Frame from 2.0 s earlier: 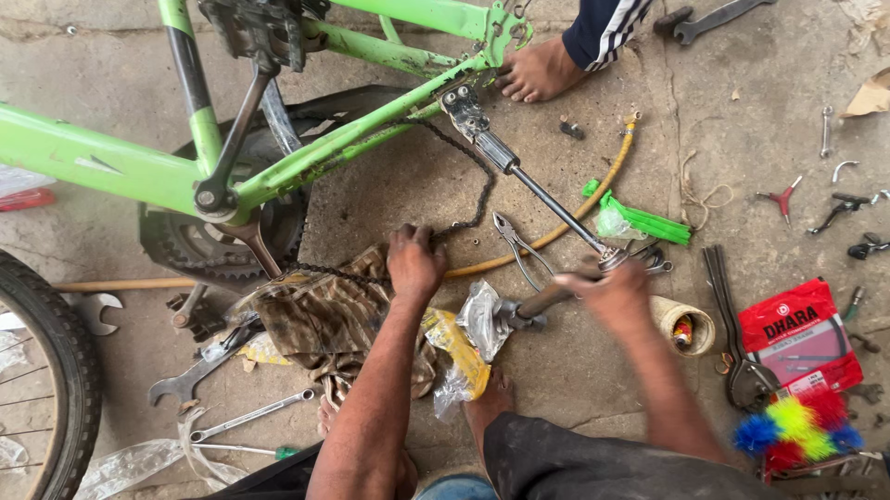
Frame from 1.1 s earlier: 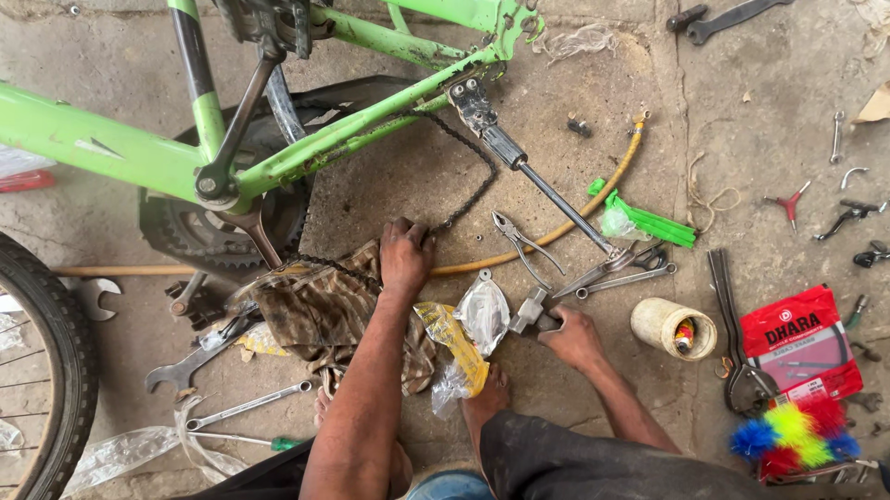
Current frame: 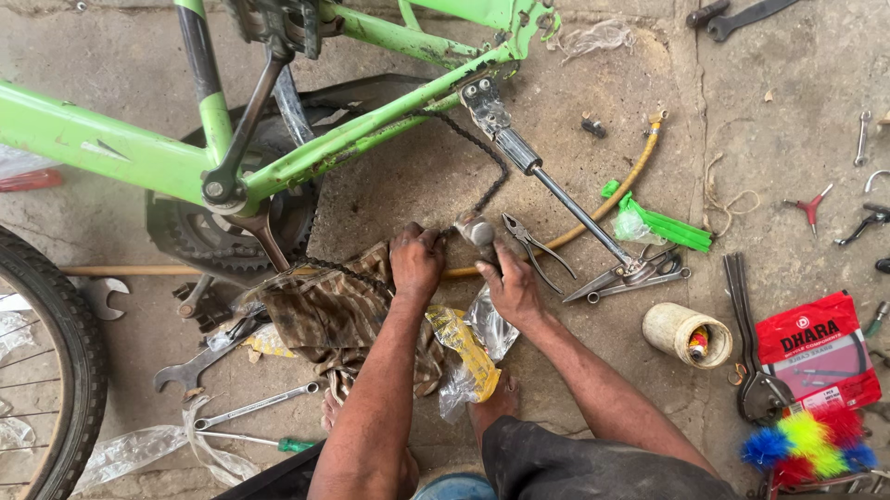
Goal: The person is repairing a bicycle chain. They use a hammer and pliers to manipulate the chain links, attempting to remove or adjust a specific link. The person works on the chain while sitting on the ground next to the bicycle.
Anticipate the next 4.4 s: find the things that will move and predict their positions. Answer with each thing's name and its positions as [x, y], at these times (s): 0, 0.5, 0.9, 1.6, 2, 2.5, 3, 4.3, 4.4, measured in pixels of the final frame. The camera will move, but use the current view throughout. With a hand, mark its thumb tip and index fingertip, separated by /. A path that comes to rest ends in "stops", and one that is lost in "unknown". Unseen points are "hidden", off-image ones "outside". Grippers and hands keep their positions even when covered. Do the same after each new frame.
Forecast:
hammer: [484, 250] [479, 231] [498, 235] [490, 280] [487, 282] [482, 271] [482, 253] [473, 261] [469, 257]
bicycle chain: [487, 197] [492, 193] [493, 189] [475, 209] stops
right hand: [483, 261]/[489, 230] [476, 249]/[485, 222] [490, 252]/[506, 221] [488, 283]/[487, 281] [475, 294]/[499, 270] [479, 281]/[486, 287] [482, 269]/[483, 271] [468, 279]/[478, 269] [468, 283]/[480, 274]

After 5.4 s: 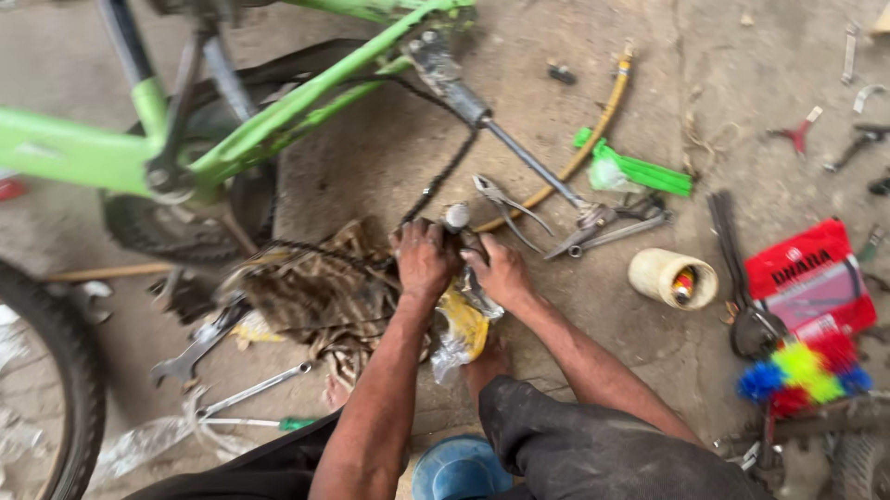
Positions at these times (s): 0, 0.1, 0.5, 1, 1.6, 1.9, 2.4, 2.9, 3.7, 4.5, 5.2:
hammer: [464, 233] [467, 234] [487, 222] [464, 234] [456, 255] [457, 253] [516, 248] [666, 274] [697, 172] [676, 169] [523, 250]
bicycle chain: [434, 185] [440, 182] [430, 200] [430, 200] [437, 182] [439, 181] [468, 186] stops
small silver spanner: [850, 54] [850, 54] [850, 54] [850, 54] [850, 54] [850, 54] hidden hidden hidden [829, 108] [544, 232]
red Y-shaped wrench: [797, 135] [797, 135] [797, 135] [797, 135] [797, 135] [797, 135] [797, 135] [797, 135] [789, 145] [806, 177] [806, 177]
yellow and clear plastic wrapper: [460, 326] [460, 326] [468, 342] [465, 331] [489, 320] stops
left hand: [451, 239]/[441, 234] [453, 239]/[443, 236] [479, 298]/[470, 282] [446, 272]/[444, 260] [411, 222]/[408, 212] [412, 221]/[408, 212] [492, 238]/[490, 228] [661, 256]/[654, 257] [720, 186]/[695, 178] [698, 179]/[671, 172] [519, 267]/[507, 258]
right hand: [466, 255]/[479, 247] [467, 253]/[480, 246] [481, 236]/[485, 247] [461, 256]/[473, 250] [461, 275]/[473, 242] [457, 276]/[471, 244] [508, 268]/[522, 257] [661, 287]/[658, 278] [786, 143]/[800, 137] [778, 143]/[797, 134] [550, 224]/[546, 225]

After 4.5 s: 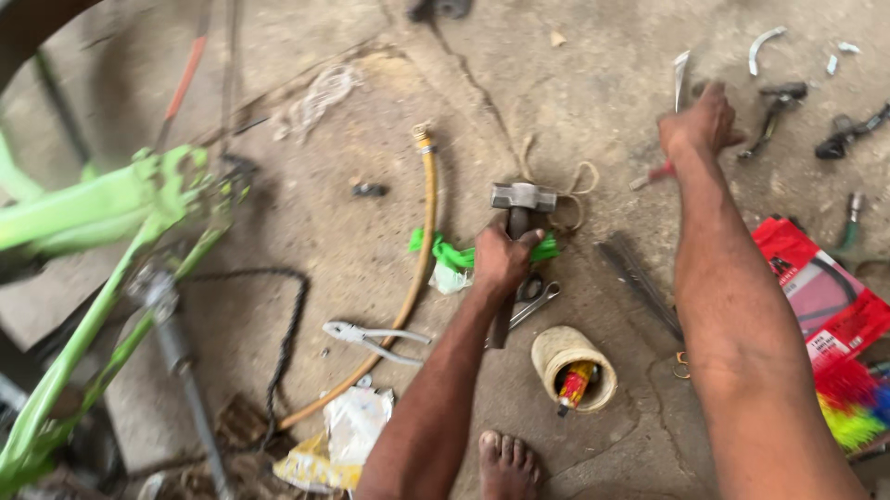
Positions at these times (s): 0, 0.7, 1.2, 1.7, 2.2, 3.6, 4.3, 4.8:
hammer: [517, 226] [366, 411] [344, 482] [353, 454] [388, 450] [268, 429] [384, 385] [308, 471]
bicycle chain: [289, 340] [289, 340] [299, 353] [298, 336] [309, 324] [328, 290] [325, 316] [262, 428]
small silver spanner: [680, 81] [324, 422] [211, 485] [183, 430] [204, 418] [243, 401] [187, 423] [187, 423]
left hand: [540, 233]/[520, 228] [386, 392]/[374, 384] [280, 413]/[276, 403] [265, 370]/[265, 361] [279, 365]/[277, 358] [304, 358]/[303, 342] [309, 384]/[311, 373] [223, 494]/[221, 475]
right hand: [668, 117]/[690, 96] [383, 353]/[383, 353] [358, 408]/[354, 394] [376, 441]/[379, 401] [392, 438]/[393, 417] [315, 432]/[306, 381] [357, 356]/[328, 352] [266, 451]/[260, 434]

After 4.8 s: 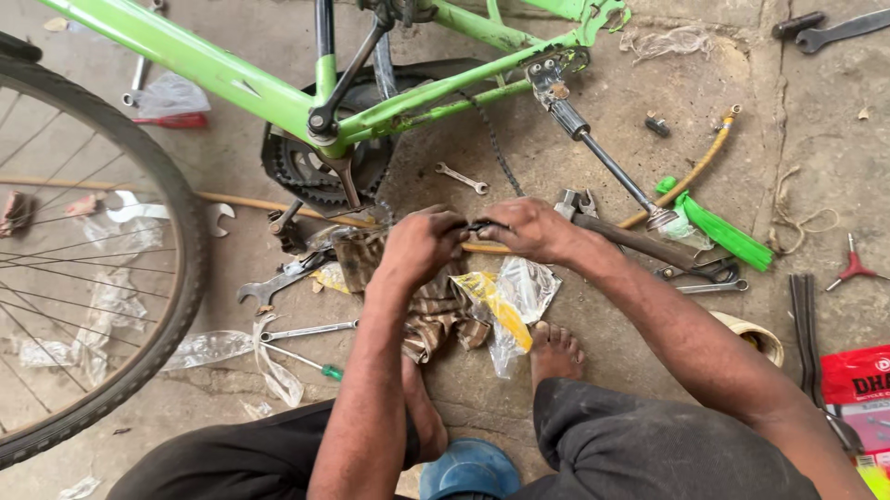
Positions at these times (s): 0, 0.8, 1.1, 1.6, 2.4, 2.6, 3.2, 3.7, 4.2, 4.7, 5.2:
bicycle chain: [480, 222] [517, 186] [514, 192] [480, 187] [479, 181] [482, 181] [473, 173] [475, 173] [476, 182] stops
left hand: [466, 232]/[463, 222] [504, 219]/[503, 208] [504, 220]/[502, 213] [485, 215]/[480, 223] [472, 217]/[472, 202] [467, 212]/[467, 198] [464, 205]/[465, 192] [464, 199]/[464, 196] [466, 207]/[468, 201] [464, 205]/[461, 197] [463, 203]/[458, 200]
right hand: [483, 235]/[479, 224] [519, 216]/[512, 216] [525, 215]/[518, 220] [500, 207]/[491, 200] [494, 201]/[488, 204] [485, 202]/[482, 192] [482, 194]/[477, 188] [481, 196]/[479, 187] [487, 202]/[478, 204] [486, 215]/[488, 207] [481, 208]/[478, 203]

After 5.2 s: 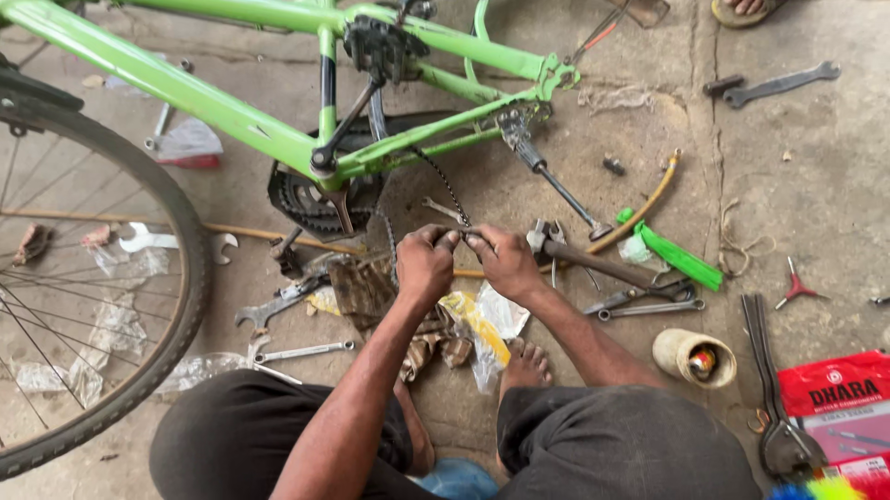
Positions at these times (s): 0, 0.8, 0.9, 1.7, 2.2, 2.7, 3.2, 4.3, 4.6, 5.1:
hammer: [584, 258] [584, 258] [584, 258] [584, 258] [584, 258] [584, 258] [571, 257] [530, 267] [545, 278] [549, 276]
bicycle chain: [463, 219] [468, 220] [467, 216] [482, 192] [416, 213] [415, 187] [416, 194] [423, 198] [456, 202] [456, 202]
left hand: [455, 232]/[451, 231] [450, 239]/[449, 237] [450, 240]/[449, 238] [466, 241]/[474, 227] [483, 270]/[486, 244] [473, 270]/[476, 262] [477, 275]/[482, 267] [482, 279]/[482, 275] [454, 238]/[458, 229] [457, 232]/[453, 225]
right hand: [472, 240]/[469, 235] [467, 242]/[466, 235] [464, 244]/[464, 237] [533, 249]/[521, 247] [520, 275]/[517, 255] [516, 260]/[513, 250] [521, 269]/[527, 243] [531, 291]/[540, 283] [542, 289]/[544, 287] [550, 286]/[545, 289]

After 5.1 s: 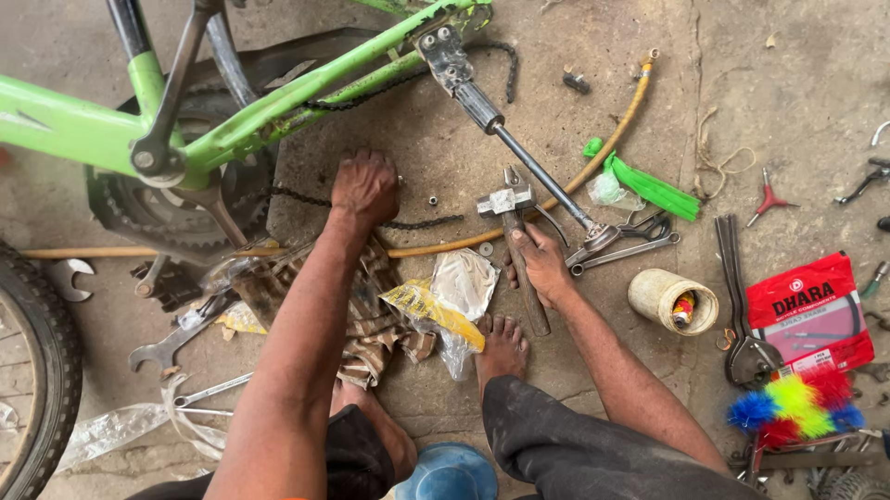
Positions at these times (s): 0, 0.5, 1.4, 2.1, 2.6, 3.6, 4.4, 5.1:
small silver spanner: [375, 171] [435, 250] [427, 227] [414, 233] [440, 238] [427, 230] [431, 229] [435, 230]
left hand: [389, 180]/[382, 170] [419, 237]/[428, 224] [430, 230]/[423, 231] [432, 226]/[428, 232] [436, 250]/[431, 247] [434, 224]/[426, 223] [436, 224]/[428, 222] [444, 225]/[437, 222]

